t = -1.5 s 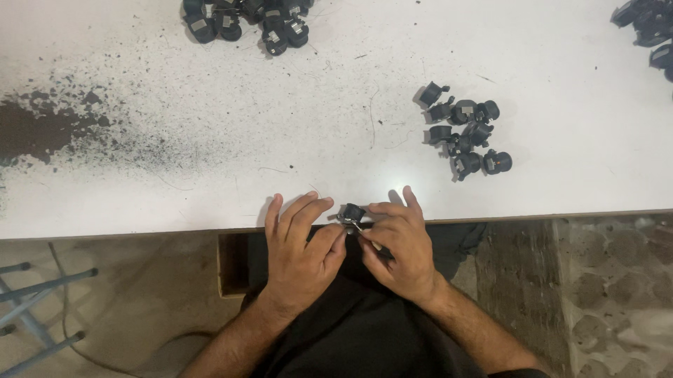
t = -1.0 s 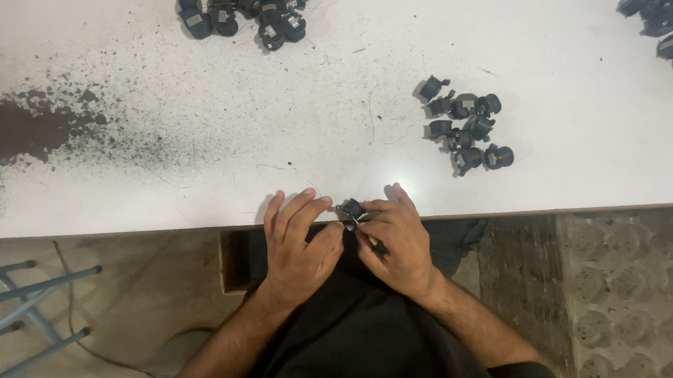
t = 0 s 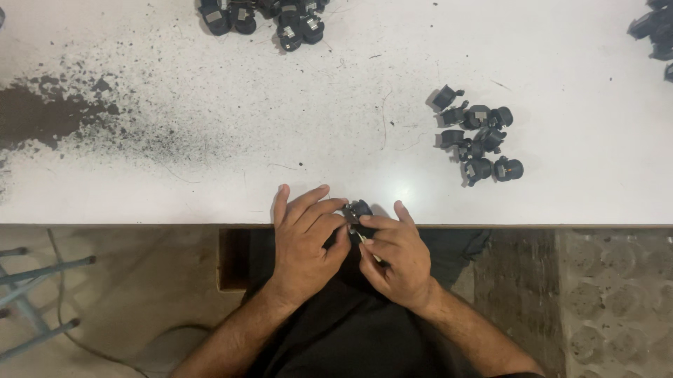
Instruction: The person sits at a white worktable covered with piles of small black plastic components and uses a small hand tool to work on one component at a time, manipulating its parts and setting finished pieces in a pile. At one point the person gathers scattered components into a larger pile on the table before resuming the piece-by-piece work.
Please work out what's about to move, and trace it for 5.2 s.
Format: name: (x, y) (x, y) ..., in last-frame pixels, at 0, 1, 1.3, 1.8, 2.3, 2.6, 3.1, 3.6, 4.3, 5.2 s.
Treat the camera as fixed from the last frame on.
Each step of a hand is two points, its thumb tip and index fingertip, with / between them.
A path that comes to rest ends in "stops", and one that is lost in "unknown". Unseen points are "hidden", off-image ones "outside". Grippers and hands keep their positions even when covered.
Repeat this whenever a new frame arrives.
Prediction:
small blade tool with taped handle: (367, 245) (382, 188) (377, 194) (372, 201) (369, 198) (368, 200) (368, 203) (377, 193) (394, 195) (376, 215)
black plastic coil bobbin: (357, 211) (357, 208) (359, 210) (355, 218) (354, 220) (352, 222) (355, 224) (361, 212) (368, 207) (372, 203)
left hand: (344, 227)/(346, 223) (341, 221)/(335, 202) (343, 220)/(343, 216) (323, 213)/(323, 194) (343, 221)/(341, 216) (336, 208)/(334, 203) (346, 222)/(340, 219) (337, 217)/(333, 210) (350, 216)/(347, 215) (360, 214)/(357, 210)
right hand: (363, 242)/(370, 243) (364, 228)/(375, 203) (359, 226)/(369, 203) (359, 237)/(366, 213) (358, 237)/(363, 213) (358, 240)/(362, 216) (357, 241)/(363, 216) (365, 229)/(372, 205) (379, 225)/(385, 209) (378, 229)/(381, 221)

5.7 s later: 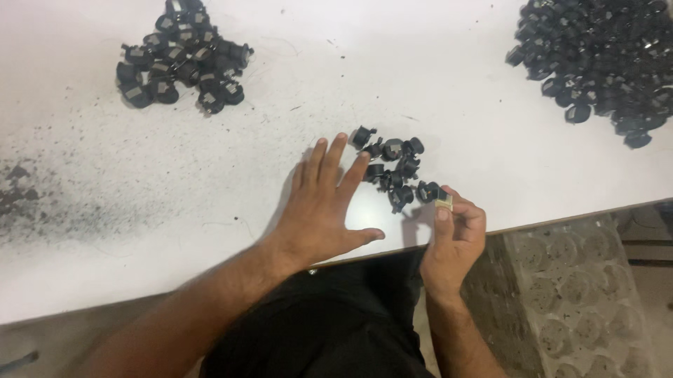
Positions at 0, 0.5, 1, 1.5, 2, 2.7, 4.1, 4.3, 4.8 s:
small blade tool with taped handle: (444, 201) (550, 76) (385, 109) (318, 219) (383, 209) (335, 261) (320, 241) (322, 239) (316, 281)
black plastic coil bobbin: (440, 174) (587, 95) hidden hidden hidden hidden hidden hidden hidden
small cluster of black bobbins: (393, 168) (479, 96) hidden hidden hidden hidden hidden hidden hidden
handful of black bobbins: hidden hidden (204, 64) (199, 51) (290, 187) (279, 184) stops
black plastic coil bobbin: hidden hidden hidden hidden hidden (251, 239) (305, 262) (305, 259) (299, 258)
left hand: (376, 233)/(363, 153) (486, 126)/(490, 65) (244, 306)/(243, 251) (255, 92)/(236, 35) (295, 217)/(309, 189) (262, 250)/(249, 224) (291, 269)/(289, 258) (279, 288)/(274, 284) (295, 283)/(284, 266)
right hand: (442, 207)/(449, 201) (541, 82)/(541, 83) (387, 118)/(391, 113) (321, 226)/(318, 226) (386, 215)/(379, 212) (337, 277)/(329, 273) (304, 277)/(314, 256) (303, 274)/(316, 253) (316, 285)/(323, 276)

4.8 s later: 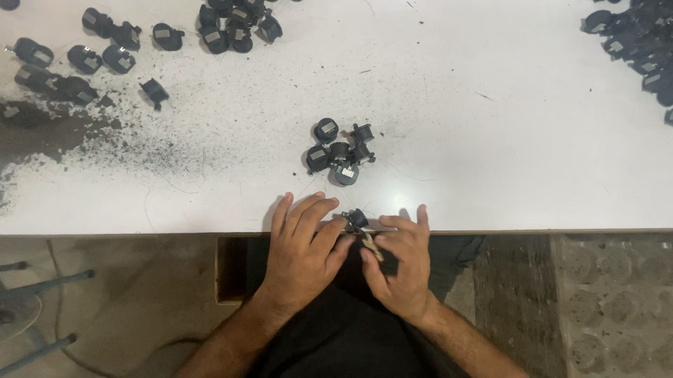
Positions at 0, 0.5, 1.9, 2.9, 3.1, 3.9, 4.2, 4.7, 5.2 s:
small blade tool with taped handle: (370, 244) (367, 241) (363, 247) (370, 194) (373, 196) (377, 202) (372, 202) (378, 201) (368, 248)
left hand: (349, 243)/(342, 224) (351, 236)/(348, 224) (341, 233)/(342, 225) (354, 216)/(348, 202) (341, 220)/(340, 213) (347, 218)/(345, 218) (353, 221)/(354, 215) (337, 224)/(336, 221) (345, 231)/(344, 222)
right hand: (369, 248)/(380, 240) (360, 241)/(369, 234) (357, 247)/(365, 248) (356, 233)/(364, 207) (357, 231)/(368, 208) (357, 233)/(372, 216) (358, 239)/(369, 216) (362, 237)/(372, 214) (365, 252)/(374, 248)

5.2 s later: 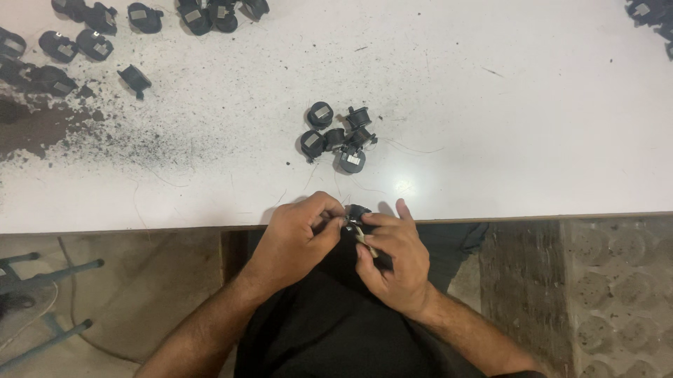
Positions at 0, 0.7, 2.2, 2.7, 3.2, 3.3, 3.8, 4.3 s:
small blade tool with taped handle: (365, 242) (362, 240) (370, 185) (373, 193) (363, 237) stops
black plastic coil bobbin: (356, 215) (355, 213) (460, 130) stops
black plastic coil bobbin: (351, 160) (351, 160) (349, 206) stops
left hand: (340, 224)/(339, 215) (340, 222)/(335, 221) (364, 223)/(343, 186) (339, 223)/(335, 221) (341, 227)/(337, 220) (340, 226)/(336, 220) (347, 224)/(342, 223) (336, 222)/(332, 217)
right hand: (363, 245)/(371, 241) (360, 245)/(367, 242) (359, 228)/(363, 195) (352, 224)/(365, 204) (357, 238)/(364, 235) (358, 235)/(364, 232) stops

